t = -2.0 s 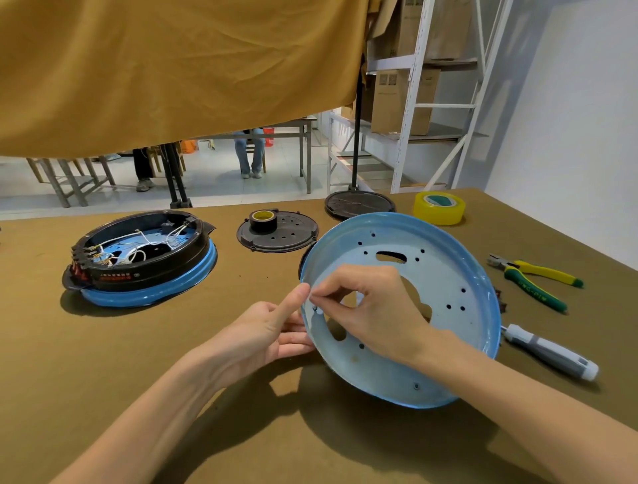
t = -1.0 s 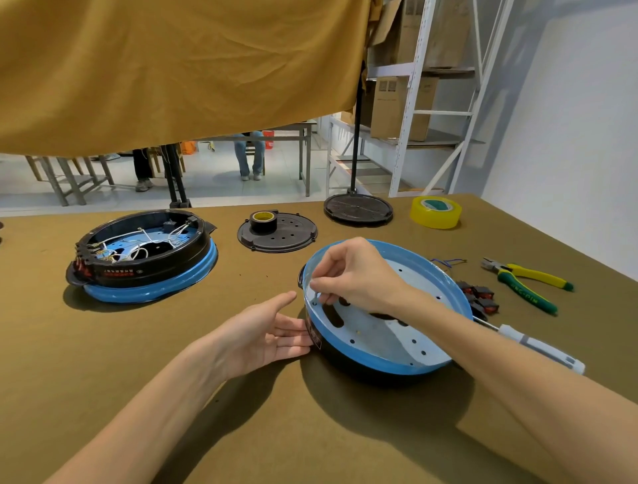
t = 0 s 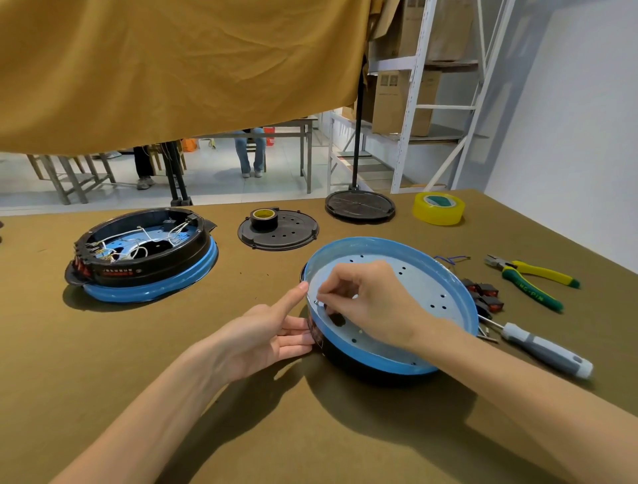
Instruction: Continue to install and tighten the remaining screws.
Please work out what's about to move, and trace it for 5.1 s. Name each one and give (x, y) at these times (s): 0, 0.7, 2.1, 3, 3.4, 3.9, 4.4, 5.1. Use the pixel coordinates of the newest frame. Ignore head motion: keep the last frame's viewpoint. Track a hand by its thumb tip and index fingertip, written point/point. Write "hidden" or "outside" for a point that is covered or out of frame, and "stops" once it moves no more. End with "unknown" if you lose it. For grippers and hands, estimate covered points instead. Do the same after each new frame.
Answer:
left hand: (311, 286)/(311, 325) (315, 290)/(311, 323) (308, 302)/(314, 323) (314, 320)/(320, 327) stops
right hand: (323, 297)/(323, 296) (314, 288)/(314, 287) (323, 292)/(312, 289) (315, 294)/(310, 293) (312, 299)/(314, 301) (315, 292)/(311, 293) (314, 295)/(310, 283) (309, 291)/(312, 288)

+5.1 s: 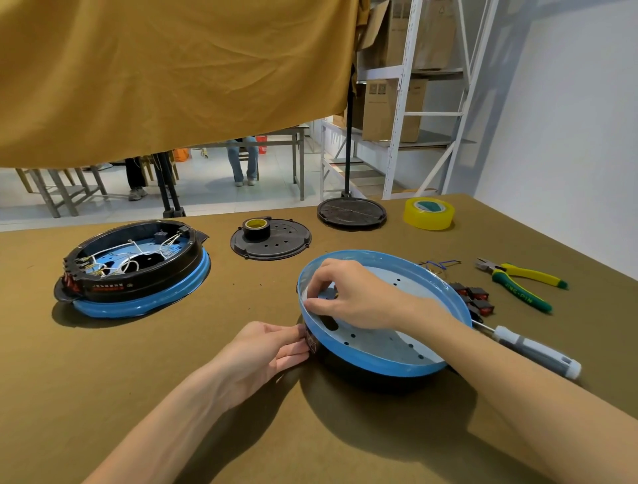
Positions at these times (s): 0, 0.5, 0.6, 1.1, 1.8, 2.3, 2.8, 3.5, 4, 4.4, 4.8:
blue and black round housing without wires: (384, 319) (377, 315) (380, 315) (383, 314) (379, 317) (382, 322) (382, 324) (387, 326) (387, 333) stops
gray and white screwdriver: (530, 349) (530, 349) (525, 342) (497, 308) (403, 210) (363, 213) (347, 212) (319, 219) (331, 240) (333, 239) (324, 241)
small metal screw: hidden hidden hidden hidden hidden (314, 313) (314, 313) (314, 313) (312, 334) stops
left hand: (305, 330)/(314, 333) (323, 304)/(310, 317) (321, 299)/(310, 322) (316, 292)/(307, 317) (316, 298)/(308, 322) (311, 304)/(308, 332) (314, 308)/(309, 333) (312, 305)/(310, 342) (307, 317)/(308, 357) (305, 322)/(310, 363) (305, 322)/(310, 361)
right hand: (301, 301)/(304, 297) (407, 261)/(403, 258) (441, 269)/(443, 266) (513, 314)/(516, 317) (405, 192)/(414, 197) (354, 195)/(361, 195) (334, 199)/(342, 193) (313, 200)/(305, 175) (295, 221)/(318, 213) (317, 228)/(311, 206) (303, 227)/(305, 209)

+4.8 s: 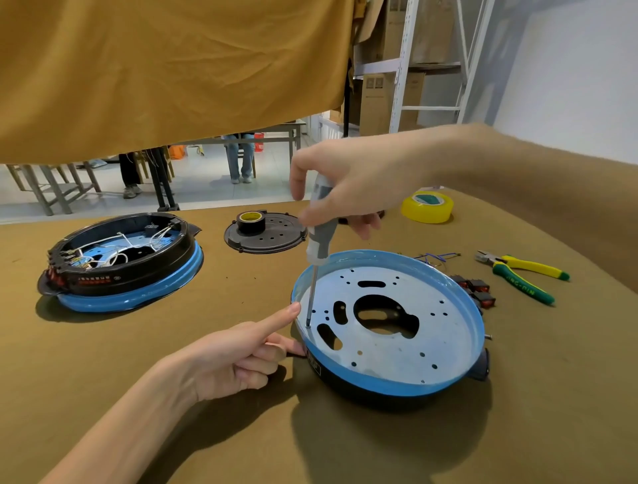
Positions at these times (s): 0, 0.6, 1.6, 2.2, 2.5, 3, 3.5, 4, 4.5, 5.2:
right hand: (297, 212)/(300, 194) (287, 211)/(298, 192) (296, 205)/(301, 181) (285, 214)/(283, 183) (288, 216)/(287, 187) (286, 219)/(294, 191) (287, 213)/(291, 182) (288, 217)/(287, 187) (281, 216)/(287, 194) (307, 216)/(295, 182)

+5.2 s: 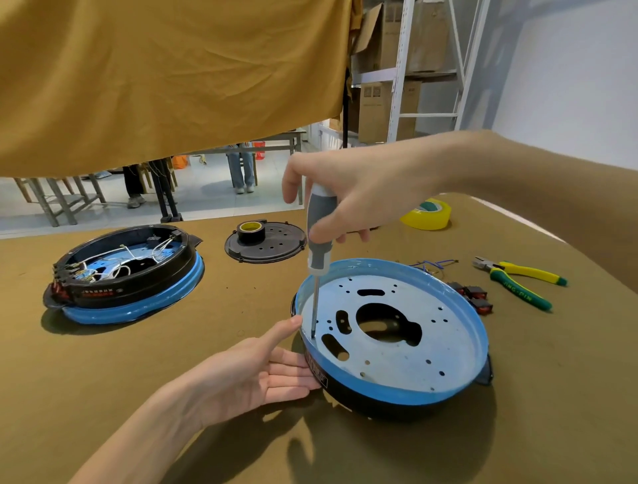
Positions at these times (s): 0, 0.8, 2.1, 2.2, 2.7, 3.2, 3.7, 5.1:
gray and white screwdriver: (320, 234) (317, 236) (322, 238) (322, 237) (323, 236) (312, 233) (310, 233) (355, 192)
right hand: (301, 229)/(289, 196) (297, 236)/(286, 206) (295, 235)/(295, 214) (292, 236)/(304, 220) (306, 249)/(312, 222) (295, 246)/(301, 229) (294, 246)/(302, 230) (334, 210)/(344, 195)

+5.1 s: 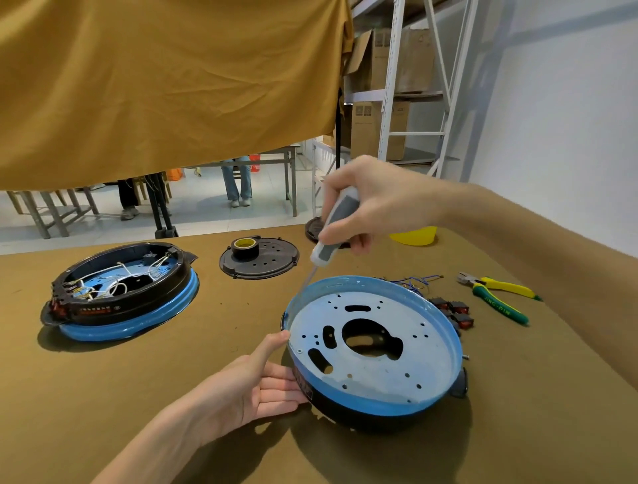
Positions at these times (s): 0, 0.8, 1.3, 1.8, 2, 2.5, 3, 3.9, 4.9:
blue and black round housing without wires: (373, 351) (316, 331) (310, 295) (317, 324) (319, 335) (319, 340) (328, 343) (328, 341) (339, 344)
gray and white screwdriver: (333, 232) (457, 351) (476, 369) stops
left hand: (295, 334)/(301, 378) (253, 314)/(255, 322) (259, 265)/(240, 246) (351, 394)/(346, 320) (347, 374)/(345, 350) (348, 378)/(360, 352) (354, 385)/(345, 358) (342, 385)/(335, 366) (386, 352)/(366, 362)
right hand: (321, 236)/(330, 222) (417, 339)/(431, 334) (368, 284)/(366, 285) (373, 306)/(361, 307) (375, 326)/(375, 325) (364, 320)/(374, 290) (371, 320)/(392, 296) (348, 368)/(346, 360) (439, 335)/(443, 333)

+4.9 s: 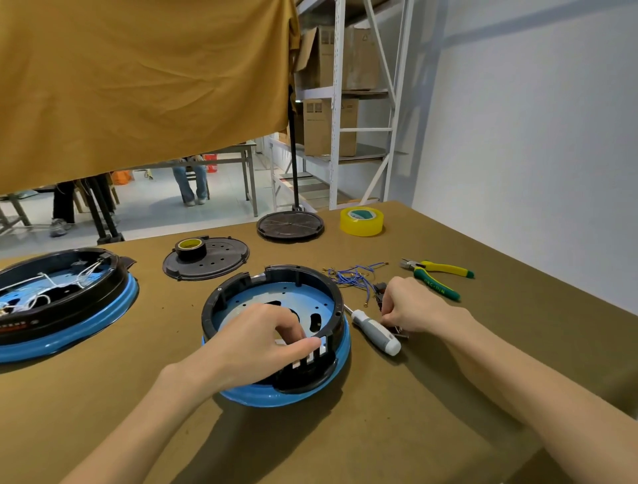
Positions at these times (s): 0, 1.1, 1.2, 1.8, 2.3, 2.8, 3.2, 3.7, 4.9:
blue and black round housing without wires: (276, 334) (265, 334) (266, 334) (266, 333) (264, 329) (251, 303) (229, 272) (269, 320) (266, 327)
long silver threaded fastener: (387, 323) (331, 311) (332, 309) (324, 320) hidden hidden hidden hidden hidden
left hand: (321, 336)/(305, 350) (308, 347)/(317, 317) (311, 344)/(318, 313) (318, 341)/(321, 307) (315, 324)/(325, 299) (326, 326)/(292, 256) (258, 297)/(240, 234) (211, 280)/(219, 285) (206, 316)/(207, 326)
right hand: (381, 318)/(385, 315) (328, 317)/(309, 293) (328, 317)/(309, 282) (331, 316)/(323, 268) (326, 303)/(338, 289) (307, 276)/(306, 290) (313, 245)/(310, 271) (317, 257)/(325, 267) (379, 296)/(377, 301)

